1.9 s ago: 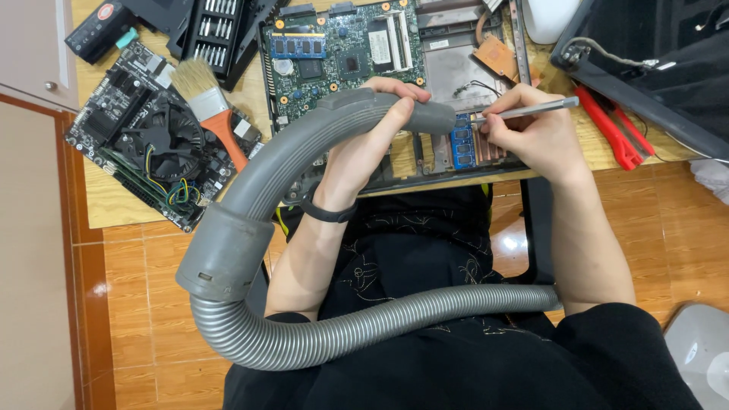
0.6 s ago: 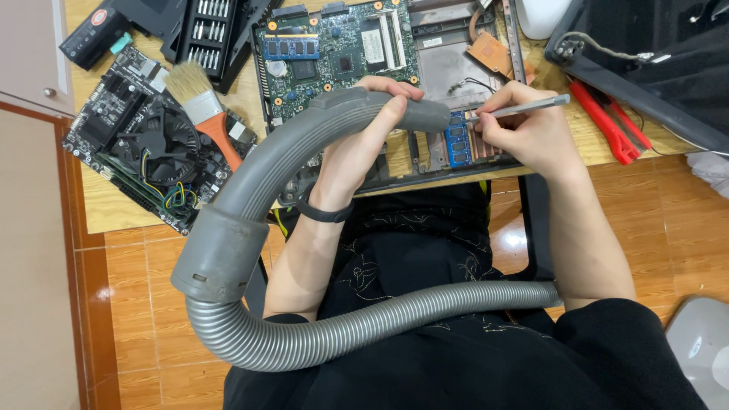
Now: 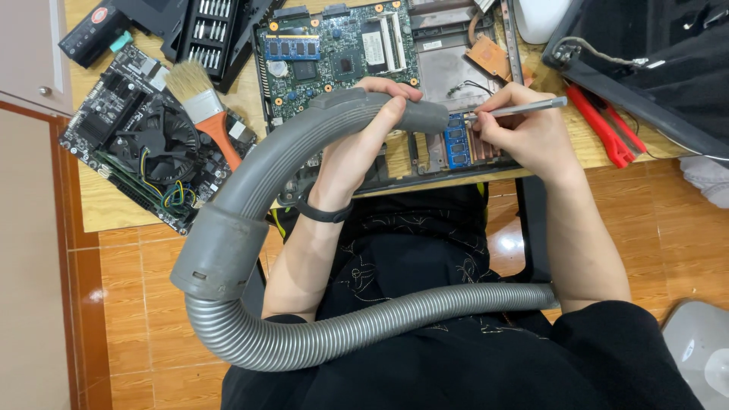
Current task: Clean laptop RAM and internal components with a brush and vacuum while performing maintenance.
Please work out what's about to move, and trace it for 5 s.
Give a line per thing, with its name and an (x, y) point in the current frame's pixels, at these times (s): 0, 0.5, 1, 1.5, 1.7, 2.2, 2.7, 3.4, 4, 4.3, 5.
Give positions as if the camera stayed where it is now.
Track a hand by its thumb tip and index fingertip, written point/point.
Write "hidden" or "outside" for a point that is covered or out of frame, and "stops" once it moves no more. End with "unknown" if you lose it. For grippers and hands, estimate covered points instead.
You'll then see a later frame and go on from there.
silver precision screwdriver: (517, 109) (520, 111) (493, 131) (543, 131) (540, 134) (532, 117) (525, 120) stops
right hand: (478, 118)/(483, 115) (480, 121)/(486, 117) (458, 179)/(462, 131) (533, 122)/(503, 100) (553, 103)/(504, 130) (508, 111)/(501, 110) (499, 126)/(499, 116) (499, 119)/(497, 118) (497, 120)/(496, 119) stops

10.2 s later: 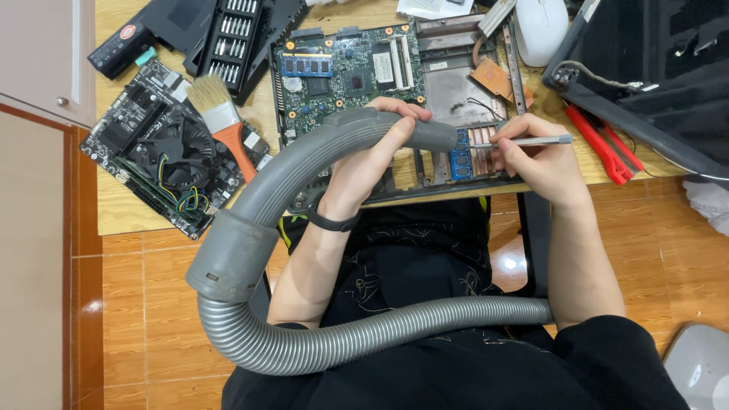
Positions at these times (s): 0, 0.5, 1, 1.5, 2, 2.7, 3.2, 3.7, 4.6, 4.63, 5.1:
gray vacuum hose with curved nozzle: (263, 200) (264, 201) (266, 200) (264, 200) (261, 190) (258, 185) (260, 188) (258, 192) (261, 197) stops
silver precision screwdriver: (519, 142) (521, 145) (522, 143) (509, 132) (509, 131) (514, 128) (513, 130) (515, 132) (514, 137) (514, 137) (520, 141)
left hand: (411, 121)/(417, 119) (412, 122)/(417, 118) (413, 122)/(418, 119) (412, 120)/(417, 118) (401, 111)/(407, 107) (397, 110)/(402, 105) (399, 112)/(403, 106) (397, 111)/(402, 106) (408, 122)/(411, 117) stops
right hand: (499, 143)/(500, 142) (499, 148)/(500, 148) (499, 145)/(499, 145) (487, 133)/(488, 132) (488, 131)/(488, 131) (490, 129)/(491, 129) (492, 129)/(492, 129) (492, 131)/(496, 132) (489, 139)/(494, 141) (489, 139)/(494, 140) (496, 139)/(499, 141)

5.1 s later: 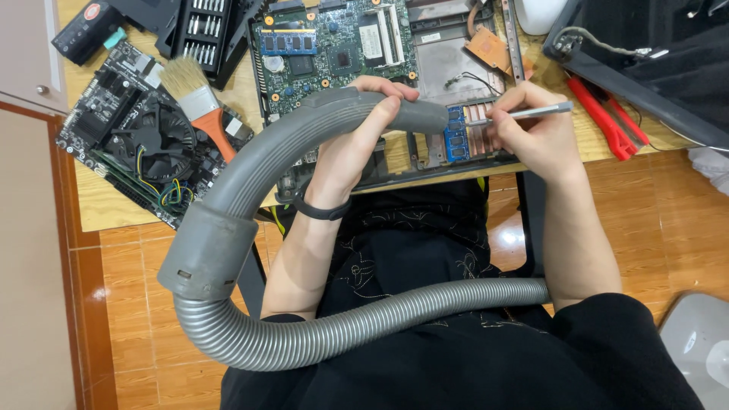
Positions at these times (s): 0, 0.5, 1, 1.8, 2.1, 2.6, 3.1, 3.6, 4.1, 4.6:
silver precision screwdriver: (519, 115) (516, 115) (517, 117) (516, 117) (516, 117) (537, 108) (516, 116) stops
right hand: (493, 113)/(497, 115) (490, 114)/(495, 116) (489, 117)/(495, 117) (489, 117)/(494, 118) (489, 117)/(495, 118) (510, 101)/(514, 105) (487, 117)/(494, 116) stops

